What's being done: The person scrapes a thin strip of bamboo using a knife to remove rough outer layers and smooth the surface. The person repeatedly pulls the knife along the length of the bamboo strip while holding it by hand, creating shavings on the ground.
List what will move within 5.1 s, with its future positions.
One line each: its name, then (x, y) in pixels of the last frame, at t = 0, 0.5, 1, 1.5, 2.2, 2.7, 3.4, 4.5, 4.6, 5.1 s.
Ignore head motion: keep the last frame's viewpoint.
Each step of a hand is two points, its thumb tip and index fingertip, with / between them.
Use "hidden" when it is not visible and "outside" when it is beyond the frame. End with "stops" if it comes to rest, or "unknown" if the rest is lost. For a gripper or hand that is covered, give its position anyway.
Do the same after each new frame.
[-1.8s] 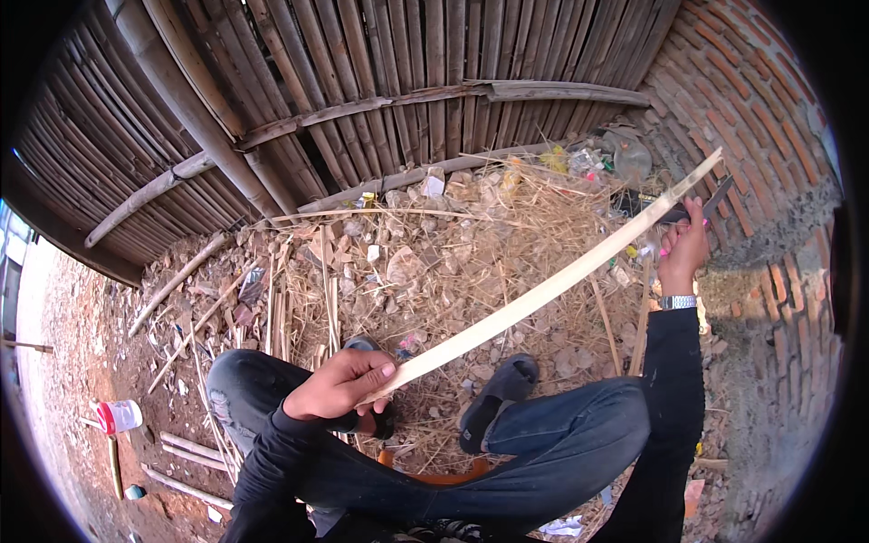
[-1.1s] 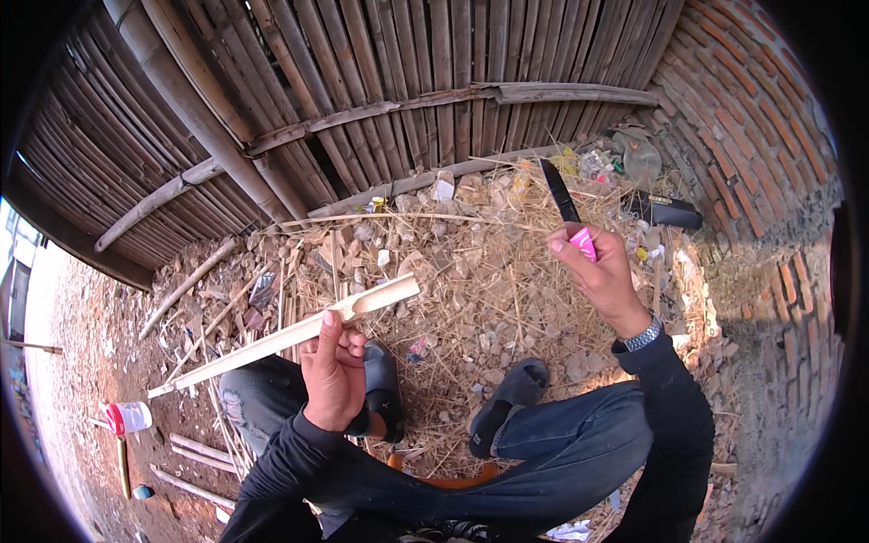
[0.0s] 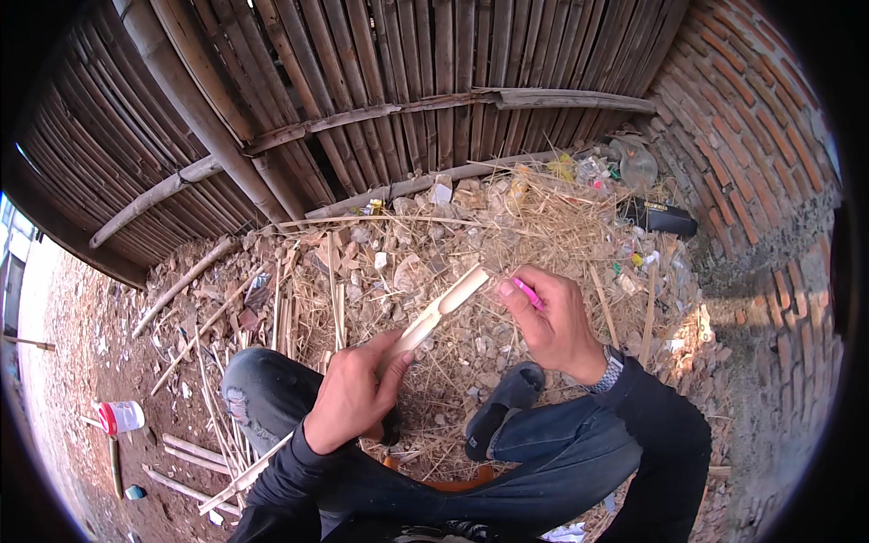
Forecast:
knife with pink handle: (516, 282) (467, 320) (478, 303) (473, 308) (515, 262) (438, 296) (437, 304) (437, 302) (464, 259) (482, 239)
pale shaved bamboo strip: (346, 390) (330, 380) (331, 381) (327, 380) (320, 385) (335, 383) stops
left hand: (405, 359)/(399, 341) (379, 334)/(370, 325) (379, 337)/(372, 332) (378, 335)/(370, 324) (375, 342)/(369, 335) (396, 338)/(391, 332) (403, 343)/(399, 343) (392, 344)/(387, 345) (384, 342)/(380, 343) (390, 351)/(380, 358)
right hand: (501, 284)/(519, 300) (467, 331)/(499, 351) (478, 311)/(504, 322) (474, 319)/(501, 341) (511, 273)/(534, 294) (436, 313)/(465, 322) (438, 315)/(469, 323) (438, 314)/(471, 320) (465, 278)/(493, 292) (478, 251)/(504, 275)

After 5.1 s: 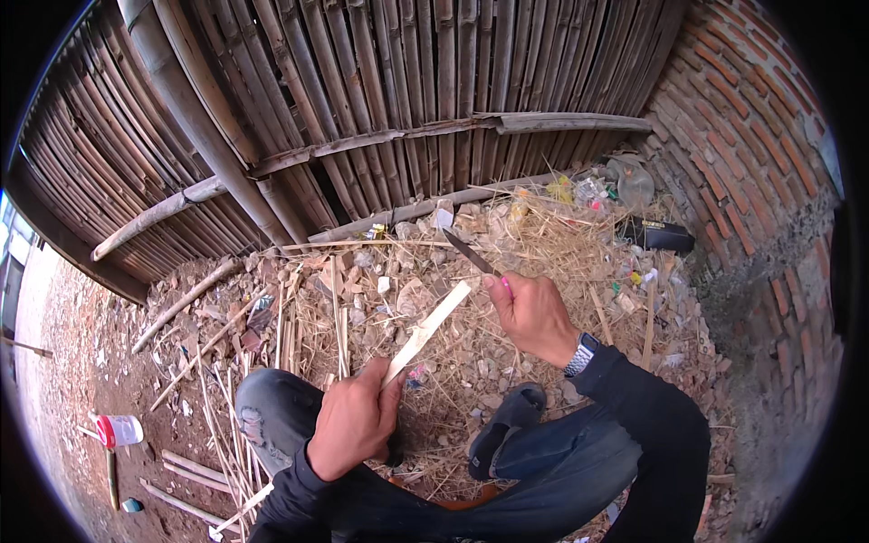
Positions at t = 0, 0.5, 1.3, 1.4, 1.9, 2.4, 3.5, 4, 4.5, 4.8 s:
knife with pink handle: (486, 267) (445, 331) (528, 236) (520, 255) (476, 314) (472, 311) (487, 301) (467, 307) (443, 347) (476, 314)
pale shaved bamboo strip: (346, 410) (349, 409) (340, 403) (334, 401) (328, 403) (329, 404) (349, 406) (348, 408) (345, 410) (335, 408)
left hand: (398, 377)/(388, 384) (406, 367)/(391, 380) (392, 365)/(375, 369) (382, 358)/(367, 363) (382, 356)/(365, 356) (384, 356)/(367, 356) (409, 368)/(393, 359) (409, 367)/(393, 358) (406, 366)/(390, 357) (398, 361)/(382, 361)
right hand: (483, 279)/(507, 302) (447, 341)/(474, 353) (523, 248)/(536, 277) (518, 266)/(534, 293) (476, 322)/(492, 339) (482, 317)/(491, 335) (462, 332)/(471, 320) (456, 326)/(463, 314) (444, 364)/(447, 355) (472, 323)/(486, 328)

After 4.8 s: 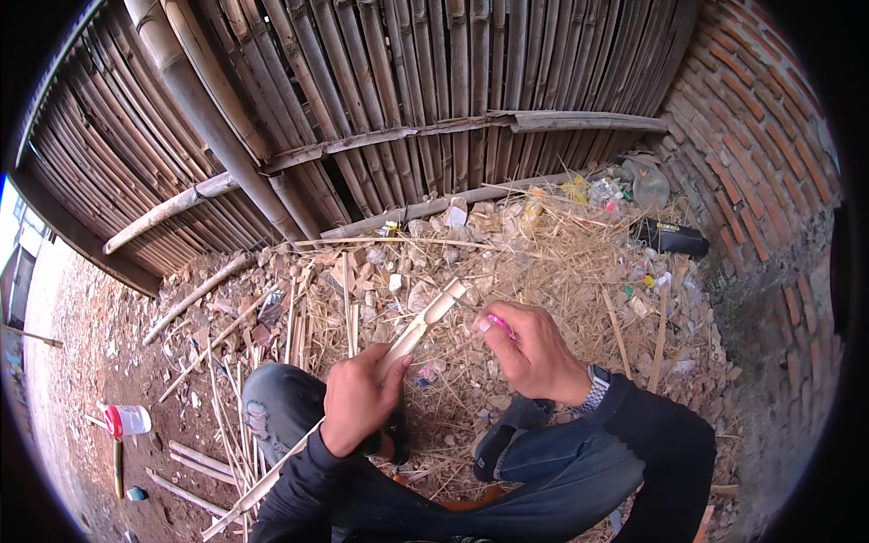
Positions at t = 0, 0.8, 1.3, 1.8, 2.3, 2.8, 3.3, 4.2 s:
knife with pink handle: (485, 315) (467, 328) (582, 246) (469, 327) (470, 330) (552, 260) (535, 277) (533, 270)
left hand: (406, 361)/(391, 359) (414, 366)/(397, 367) (403, 373)/(388, 373) (415, 371)/(397, 378) (404, 368)/(387, 376) (398, 371)/(380, 380) (399, 373)/(382, 379) (418, 381)/(404, 374)
right hand: (481, 324)/(495, 330) (472, 338)/(502, 337) (578, 254)/(595, 276) (469, 339)/(499, 345) (471, 338)/(501, 349) (547, 272)/(568, 289) (528, 286)/(551, 310) (524, 269)/(534, 282)

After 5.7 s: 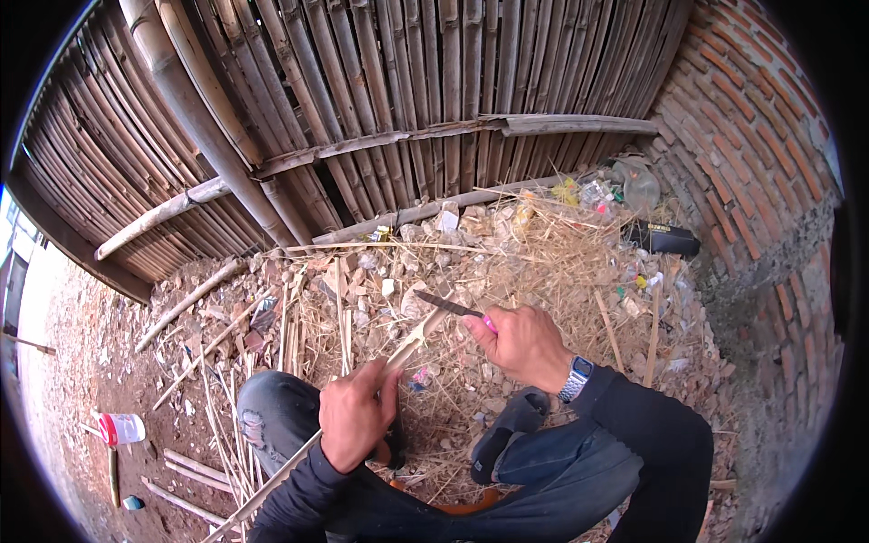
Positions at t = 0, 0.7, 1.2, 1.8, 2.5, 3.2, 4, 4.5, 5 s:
knife with pink handle: (468, 312) (497, 279) (491, 277) (495, 268) (492, 286) (523, 288) (486, 322) (479, 311) (455, 338)
left hand: (395, 377)/(384, 371) (387, 383)/(393, 362) (380, 377)/(387, 355) (377, 375)/(376, 356) (391, 383)/(385, 366) (408, 393)/(402, 379) (407, 391)/(402, 374) (403, 387)/(396, 372) (396, 376)/(389, 368)
right hand: (469, 320)/(500, 334) (497, 291)/(522, 313) (494, 287)/(520, 310) (497, 279)/(520, 304) (481, 299)/(507, 314) (496, 308)/(509, 319) (461, 346)/(491, 346) (473, 326)/(504, 346) (465, 338)/(495, 346)

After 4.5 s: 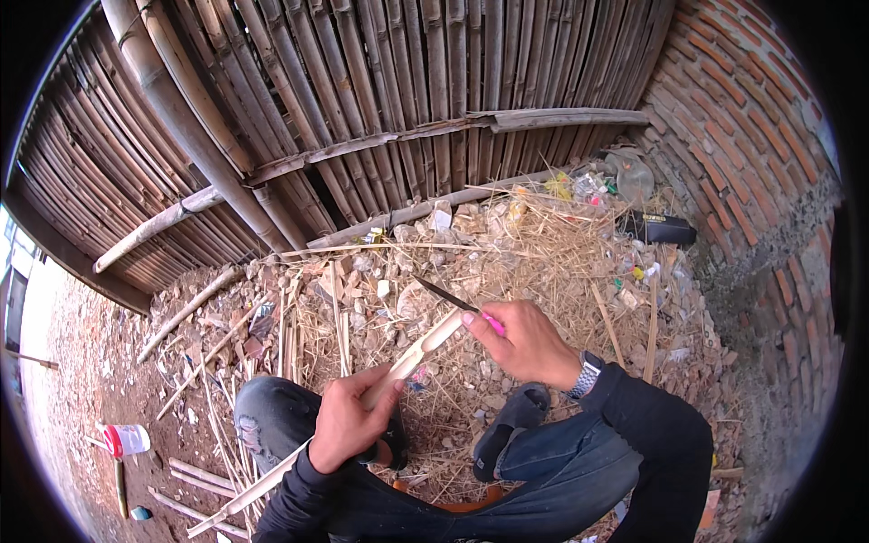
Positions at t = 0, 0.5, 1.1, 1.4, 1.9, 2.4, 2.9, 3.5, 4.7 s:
knife with pink handle: (470, 308) (448, 336) (519, 293) (503, 280) (461, 332) (502, 309) (494, 312) (479, 333) (456, 342)
pale shaved bamboo strip: (337, 415) (330, 416) (345, 421) (345, 423) (339, 422) (343, 421) (344, 425) (342, 443) (343, 443)
left hand: (397, 386)/(390, 372) (390, 376)/(383, 368) (408, 394)/(405, 383) (412, 398)/(408, 387) (398, 383)/(393, 377) (405, 393)/(400, 384) (409, 391)/(408, 375) (371, 350)/(375, 356) (387, 357)/(397, 374)
right hand: (463, 324)/(497, 343) (457, 336)/(489, 343) (483, 312)/(507, 317) (491, 294)/(512, 304) (469, 339)/(501, 347) (467, 332)/(490, 322) (472, 333)/(484, 329) (458, 354)/(479, 351) (456, 367)/(481, 366)

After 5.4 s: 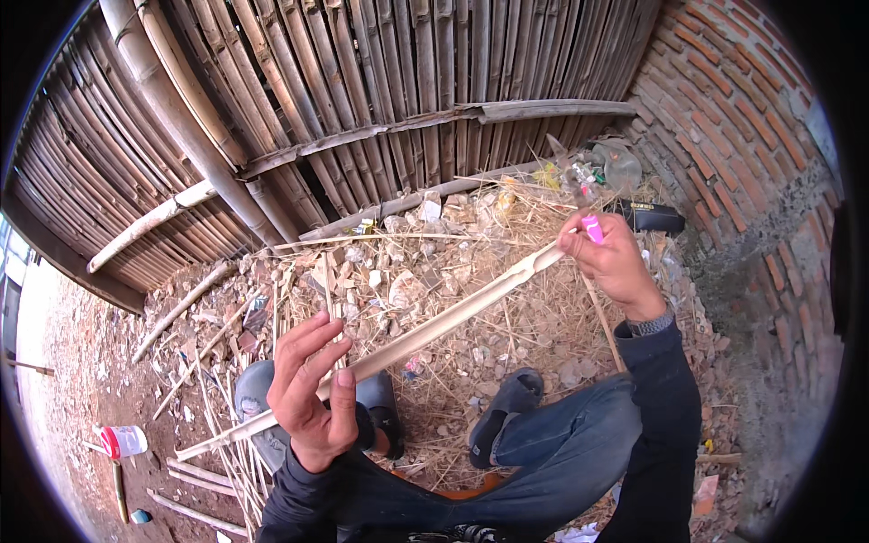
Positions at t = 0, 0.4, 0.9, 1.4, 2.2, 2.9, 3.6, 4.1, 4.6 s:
knife with pink handle: (584, 210) (690, 339) (624, 419) (574, 463) (575, 412) (563, 349) (462, 380) (467, 368) (449, 390)
pale shaved bamboo strip: (387, 357) (552, 202) (609, 377) stops
rough tan bamboo strip: hidden hidden hidden (323, 413) (323, 413) (320, 407) (408, 380) (421, 368) (444, 322)
left hand: (348, 368)/(345, 340) (232, 374)/(233, 358) (339, 455)/(319, 443) (316, 462)/(294, 458) (290, 472)/(268, 471) (307, 457)/(306, 456) (370, 437)/(354, 414) (341, 496)/(338, 486) (387, 444)/(387, 440)
right hand: (558, 235)/(559, 248) (679, 328)/(673, 332) (572, 482)/(572, 488) (569, 458)/(567, 464) (568, 407)/(569, 410) (545, 347)/(544, 347) (466, 392)/(469, 395) (471, 378)/(472, 388) (439, 404)/(446, 411)

